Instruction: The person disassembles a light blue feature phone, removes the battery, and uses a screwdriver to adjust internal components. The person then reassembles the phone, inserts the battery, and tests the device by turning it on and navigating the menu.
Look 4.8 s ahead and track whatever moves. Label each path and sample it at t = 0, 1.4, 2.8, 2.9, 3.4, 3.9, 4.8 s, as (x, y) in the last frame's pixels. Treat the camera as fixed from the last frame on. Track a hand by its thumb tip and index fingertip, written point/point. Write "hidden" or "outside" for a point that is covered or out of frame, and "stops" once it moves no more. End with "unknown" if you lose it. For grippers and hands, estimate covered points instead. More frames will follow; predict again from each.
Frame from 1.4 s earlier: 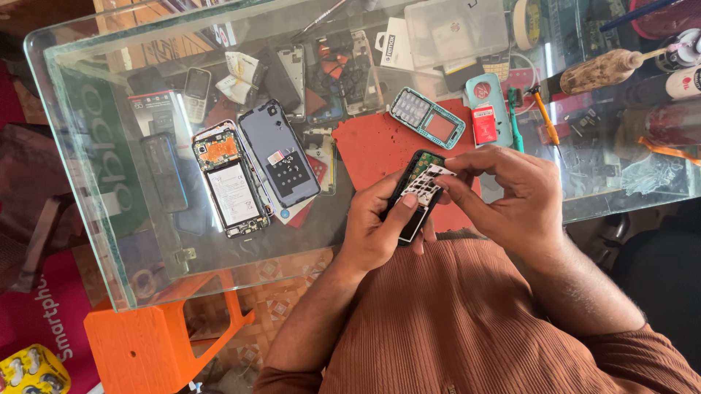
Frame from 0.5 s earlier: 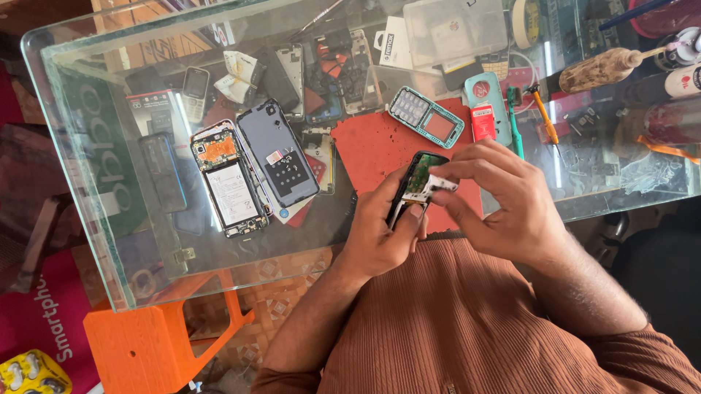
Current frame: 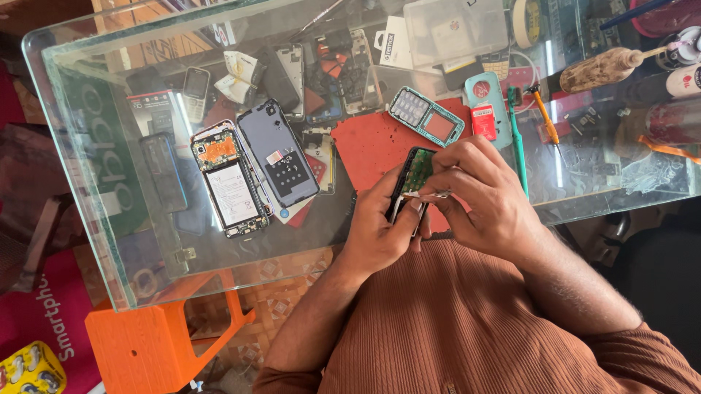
right hand: (437, 198)/(430, 186) (455, 193)/(457, 183) (445, 185)/(444, 176) stops

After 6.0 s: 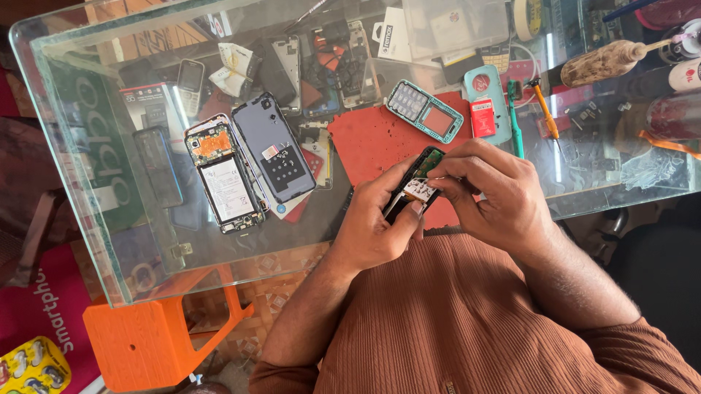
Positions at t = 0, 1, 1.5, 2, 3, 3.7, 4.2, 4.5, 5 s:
black feature phone body: (414, 187) (414, 186) (415, 186) (420, 186) (426, 201) (429, 206) (428, 207) (430, 208) (435, 214)
left hand: (416, 206)/(433, 163) (423, 199)/(433, 161) (424, 190)/(432, 157) (421, 190)/(434, 161) (428, 207)/(433, 168) (426, 212)/(435, 176) (419, 210)/(433, 177) (426, 212)/(434, 177) (429, 218)/(445, 182)
right hand: (436, 180)/(441, 170) (435, 178)/(438, 171) (437, 177)/(438, 170) (431, 179)/(453, 138) (446, 178)/(468, 167) (450, 183)/(482, 171) (456, 236)/(459, 152) (442, 224)/(448, 173) (453, 201)/(466, 206)

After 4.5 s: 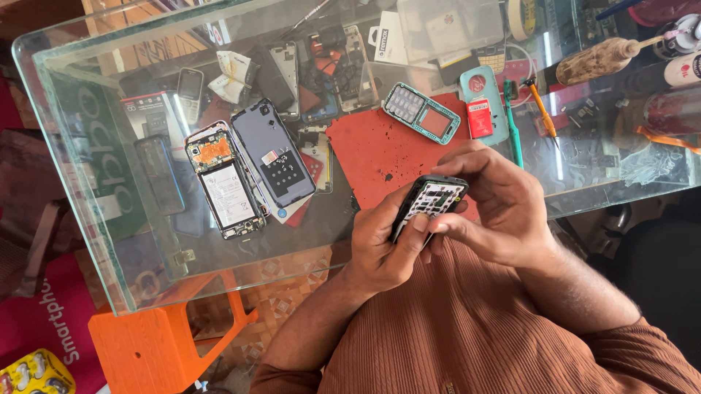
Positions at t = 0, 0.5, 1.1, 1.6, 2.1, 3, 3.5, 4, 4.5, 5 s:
black feature phone body: (428, 211) (433, 217) (439, 221) (438, 217) (435, 212) (410, 202) (407, 210) (405, 167) (405, 164) (418, 171)
left hand: (423, 215)/(432, 180) (427, 221)/(442, 185) (440, 227)/(451, 200) (441, 223)/(453, 193) (431, 213)/(447, 193) (408, 198)/(426, 182) (410, 201)/(419, 201) (338, 164)/(369, 122) (408, 203)/(366, 129) (417, 213)/(390, 131)
right hand: (439, 227)/(445, 176) (450, 204)/(463, 208) (457, 206)/(470, 208) (460, 195)/(465, 190) (483, 188)/(461, 185) (443, 183)/(445, 186) (431, 192)/(436, 196) (452, 174)/(439, 150) (447, 205)/(444, 180) (449, 196)/(449, 193)

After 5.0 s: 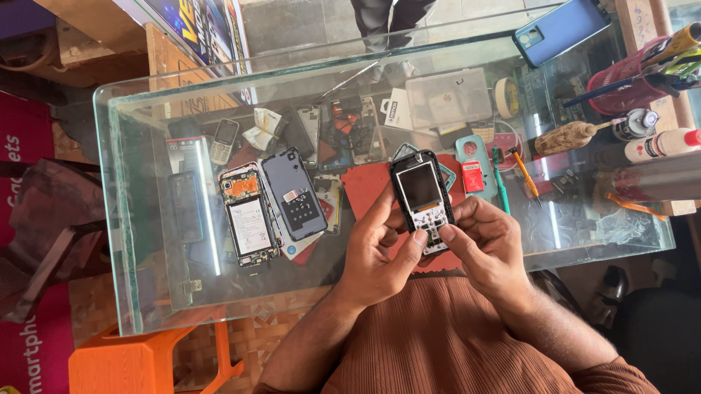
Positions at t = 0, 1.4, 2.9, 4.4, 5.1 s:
black feature phone body: (423, 204) (426, 207) (381, 209) (413, 222) (374, 214)
left hand: (421, 234)/(403, 169) (424, 230)/(417, 172) (380, 218)/(384, 196) (411, 226)/(420, 206) (347, 207)/(376, 195)
right hand: (447, 227)/(447, 225) (449, 231)/(455, 234) (432, 192)/(440, 160) (409, 219)/(424, 170) (427, 184)/(435, 142)

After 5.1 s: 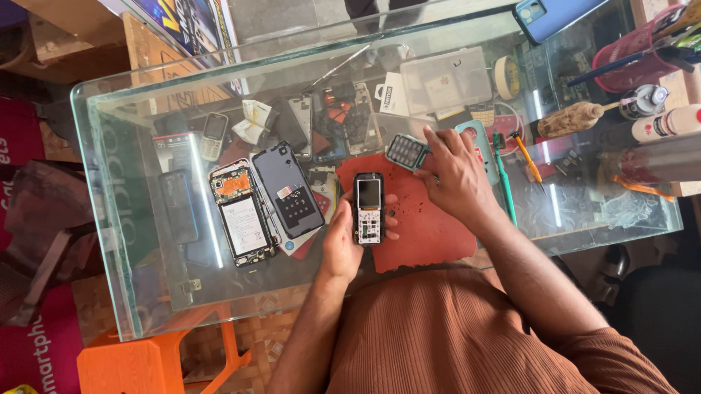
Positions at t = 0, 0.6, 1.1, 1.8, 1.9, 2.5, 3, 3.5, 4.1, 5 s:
black feature phone body: (369, 208) (379, 210) (391, 210) (392, 208) (394, 209) (410, 218) (395, 247) (410, 223) (372, 195) (370, 190)
light blue front cover with keypad: (418, 156) (382, 212) (391, 209) (393, 207) (395, 209) (407, 216) (399, 251) (407, 217) hidden hidden
left hand: (340, 203)/(370, 189) (346, 196)/(381, 187) (344, 202)/(395, 182) (354, 201)/(394, 180) (354, 202)/(397, 180) (405, 226)/(408, 206) (395, 215)/(415, 238) (395, 232)/(404, 216) (358, 217)/(360, 197) (366, 209)/(364, 192)
right hand: (422, 174)/(429, 131) (406, 223)/(383, 209) (399, 255)/(394, 180) (394, 252)/(400, 177) (398, 254)/(404, 176) (423, 215)/(414, 196) (416, 249)/(408, 230) (422, 229)/(417, 207) (458, 177)/(472, 163) (463, 176)/(483, 163)

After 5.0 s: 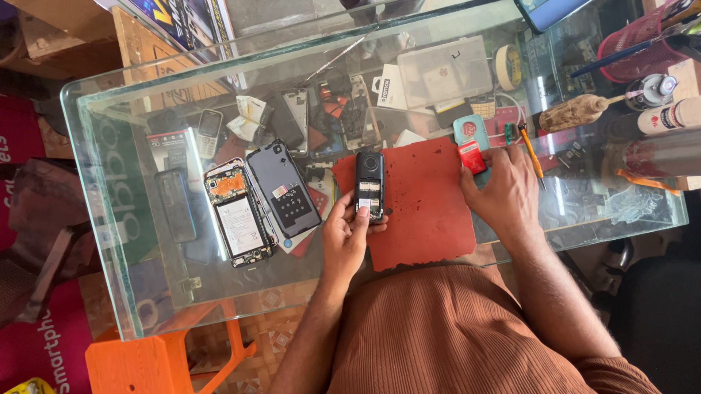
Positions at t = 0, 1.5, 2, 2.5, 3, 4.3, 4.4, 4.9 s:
black feature phone body: (369, 187) (381, 198) (385, 194) (385, 199) (385, 197) (392, 199) stops
red phone battery: (472, 158) (444, 182) (392, 214) (383, 215) (386, 213) (391, 216) stops
left hand: (365, 207)/(364, 189) (382, 214)/(385, 180) (346, 189)/(387, 170) (368, 188)/(391, 175) (381, 190)/(394, 181) (393, 195)/(402, 193) stops
right hand: (465, 171)/(485, 158) (454, 186)/(444, 158) (409, 215)/(405, 197) (395, 215)/(389, 196) (478, 155)/(489, 152) (408, 200)/(405, 191) (409, 202)/(406, 194) (406, 206)/(406, 203)

